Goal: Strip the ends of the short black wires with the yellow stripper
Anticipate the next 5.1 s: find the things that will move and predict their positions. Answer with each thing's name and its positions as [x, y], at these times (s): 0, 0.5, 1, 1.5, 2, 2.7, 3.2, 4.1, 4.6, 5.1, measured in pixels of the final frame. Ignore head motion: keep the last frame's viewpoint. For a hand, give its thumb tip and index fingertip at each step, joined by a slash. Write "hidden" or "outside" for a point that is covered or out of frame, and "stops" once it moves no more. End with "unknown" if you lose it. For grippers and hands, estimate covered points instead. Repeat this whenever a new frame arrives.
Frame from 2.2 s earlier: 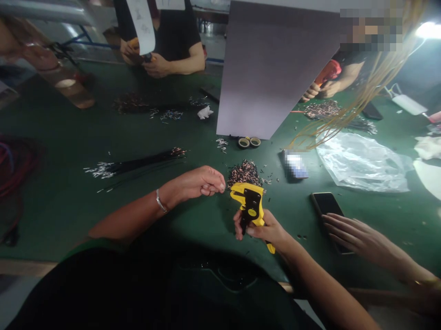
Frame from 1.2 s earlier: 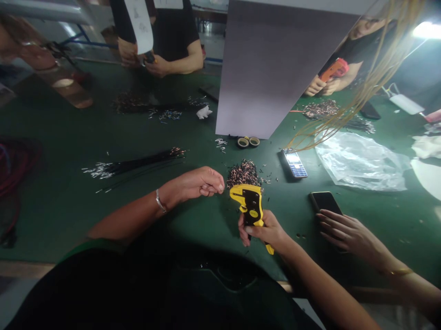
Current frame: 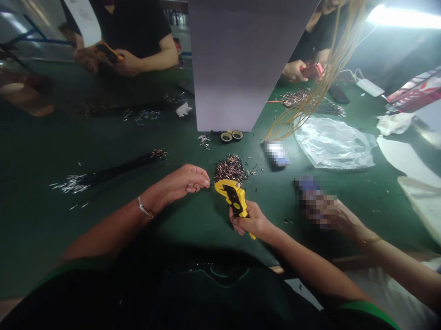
yellow wire stripper: [236, 199] [236, 198] [237, 195] [242, 194] [243, 194] [243, 194] [244, 195] [245, 197] [244, 197] [242, 199]
short black wire: [211, 185] [212, 184] [215, 180] [214, 177] [216, 177] [218, 179] stops
left hand: [209, 185]/[206, 185] [211, 184]/[209, 183] [213, 182]/[212, 181] [213, 179]/[212, 178] [211, 175]/[213, 180] [209, 180]/[216, 182] stops
right hand: [231, 224]/[232, 217] [233, 221]/[233, 214] [237, 220]/[232, 211] [239, 221]/[234, 212] [243, 220]/[232, 209] [244, 223]/[232, 214] [242, 222]/[234, 217] [241, 220]/[236, 218] [238, 221]/[237, 218] [235, 224]/[236, 218]

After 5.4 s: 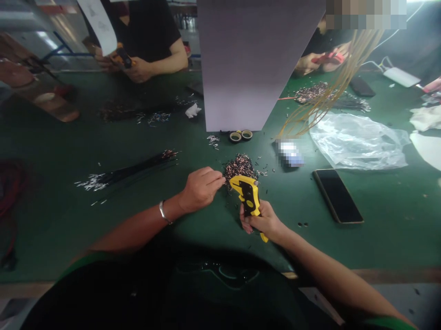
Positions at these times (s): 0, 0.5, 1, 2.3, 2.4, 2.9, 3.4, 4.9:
yellow wire stripper: [249, 199] [245, 196] [255, 192] [250, 199] [250, 199] [250, 201] [250, 202] [259, 186]
left hand: [220, 181]/[225, 183] [220, 179]/[224, 182] [221, 180]/[223, 183] [223, 189]/[220, 189] [223, 190]/[220, 189] [222, 191]/[219, 189] [223, 191]/[220, 189] [223, 182]/[223, 182]
right hand: [243, 222]/[243, 213] [244, 219]/[243, 211] [250, 217]/[245, 207] [246, 222]/[236, 210] [246, 222]/[237, 210] [244, 224]/[240, 216] [241, 224]/[244, 219] [252, 208]/[243, 196]

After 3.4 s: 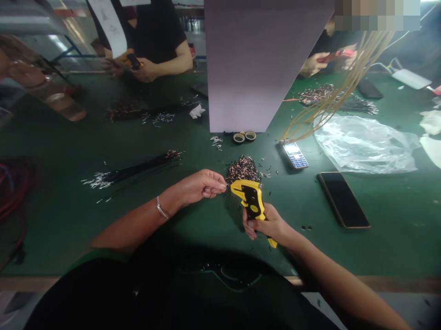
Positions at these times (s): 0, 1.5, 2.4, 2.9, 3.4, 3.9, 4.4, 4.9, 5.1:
yellow wire stripper: [253, 204] [263, 187] [264, 174] [257, 174] [256, 176] [262, 174] [258, 189] stops
short black wire: [228, 187] [229, 182] [236, 192] [235, 194] [237, 195] [235, 191] [231, 180] [238, 177] [236, 176]
left hand: [226, 191]/[223, 189] [227, 182]/[226, 183] [232, 191]/[233, 196] [233, 194]/[234, 198] [235, 197]/[235, 199] [234, 193]/[231, 193] [229, 181]/[226, 183] [237, 177]/[232, 179] [238, 178]/[231, 178]
right hand: [244, 225]/[246, 221] [255, 210]/[247, 197] [246, 194]/[249, 185] [243, 197]/[245, 191] [245, 198]/[245, 193] [250, 194]/[249, 184] [253, 212]/[247, 197] [251, 210]/[248, 200] [250, 208]/[248, 200]

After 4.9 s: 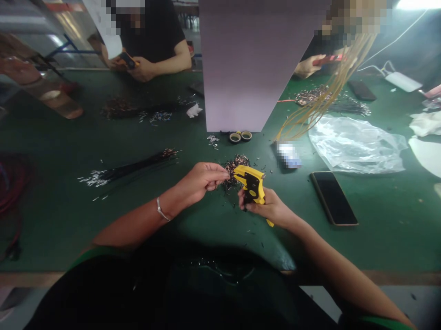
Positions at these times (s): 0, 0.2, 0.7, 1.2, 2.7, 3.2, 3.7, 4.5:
short black wire: [232, 176] [231, 175] [229, 175] [226, 174] [224, 170] [225, 169] [228, 169] [230, 172]
left hand: [231, 176]/[227, 178] [232, 177]/[226, 177] [230, 177]/[225, 177] [226, 176]/[223, 176] [220, 172]/[220, 170] [223, 171]/[222, 169] [226, 171]/[227, 171] [226, 174]/[228, 174]
right hand: [244, 208]/[242, 198] [243, 206]/[242, 199] [241, 206]/[241, 200] [237, 203]/[240, 199] [242, 199]/[244, 195] [246, 208]/[241, 200] [245, 208]/[239, 201] [242, 204]/[241, 200]

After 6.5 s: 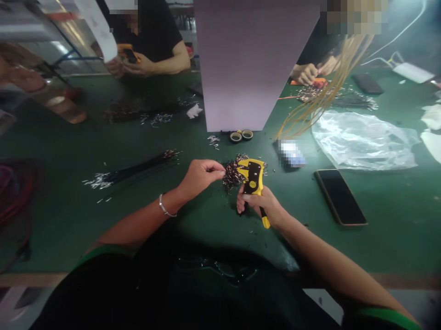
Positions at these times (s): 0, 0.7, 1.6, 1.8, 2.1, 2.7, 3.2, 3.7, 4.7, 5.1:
yellow wire stripper: [254, 182] [254, 179] [249, 180] [248, 179] [244, 182] [237, 185] [235, 190] [235, 191] [236, 187] [253, 178]
short black wire: [227, 172] [224, 173] [228, 182] [227, 183] [228, 184] hidden hidden hidden hidden [227, 174]
left hand: [222, 173]/[223, 174] [224, 174]/[223, 174] [228, 179]/[227, 182] [227, 181]/[227, 183] [227, 182]/[229, 182] [233, 186]/[231, 188] [236, 189]/[229, 192] [234, 192]/[227, 193] [226, 191]/[226, 191] [223, 176]/[224, 176]
right hand: [241, 197]/[241, 192] [245, 199]/[240, 183] [244, 205]/[237, 183] [242, 207]/[235, 186] [240, 208]/[233, 191] [243, 205]/[237, 184] [244, 206]/[238, 184] [243, 207]/[238, 193] [242, 204]/[242, 200] [247, 201]/[243, 192]

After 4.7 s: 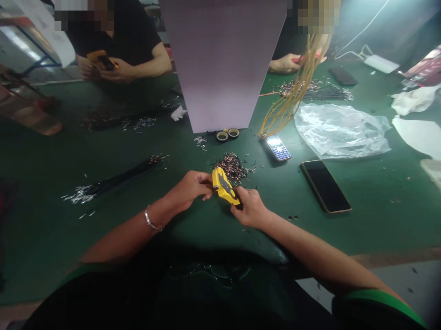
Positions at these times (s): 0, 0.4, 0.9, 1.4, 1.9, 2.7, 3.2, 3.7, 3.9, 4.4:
yellow wire stripper: [226, 188] [241, 177] [238, 185] [236, 187] [237, 187] [235, 189] [232, 189] [230, 186] [237, 184] [238, 182]
short black wire: hidden [214, 175] [210, 174] [210, 177] [210, 178] [210, 176] [211, 174] [206, 171] [210, 172] [208, 166]
left hand: [215, 193]/[214, 193] [211, 178]/[211, 178] [207, 176]/[208, 176] [209, 178]/[209, 179] [210, 180]/[210, 181] [208, 180]/[210, 179] [209, 176]/[210, 175] [208, 173]/[208, 173] [209, 174]/[209, 174] [206, 168]/[207, 169]
right hand: [233, 204]/[233, 200] [237, 201]/[232, 192] [240, 216]/[227, 203] [239, 218]/[227, 205] [240, 220]/[228, 208] [235, 218]/[231, 211] [233, 215]/[229, 208] [231, 211]/[229, 202] [234, 211]/[231, 201] [238, 214]/[227, 199]

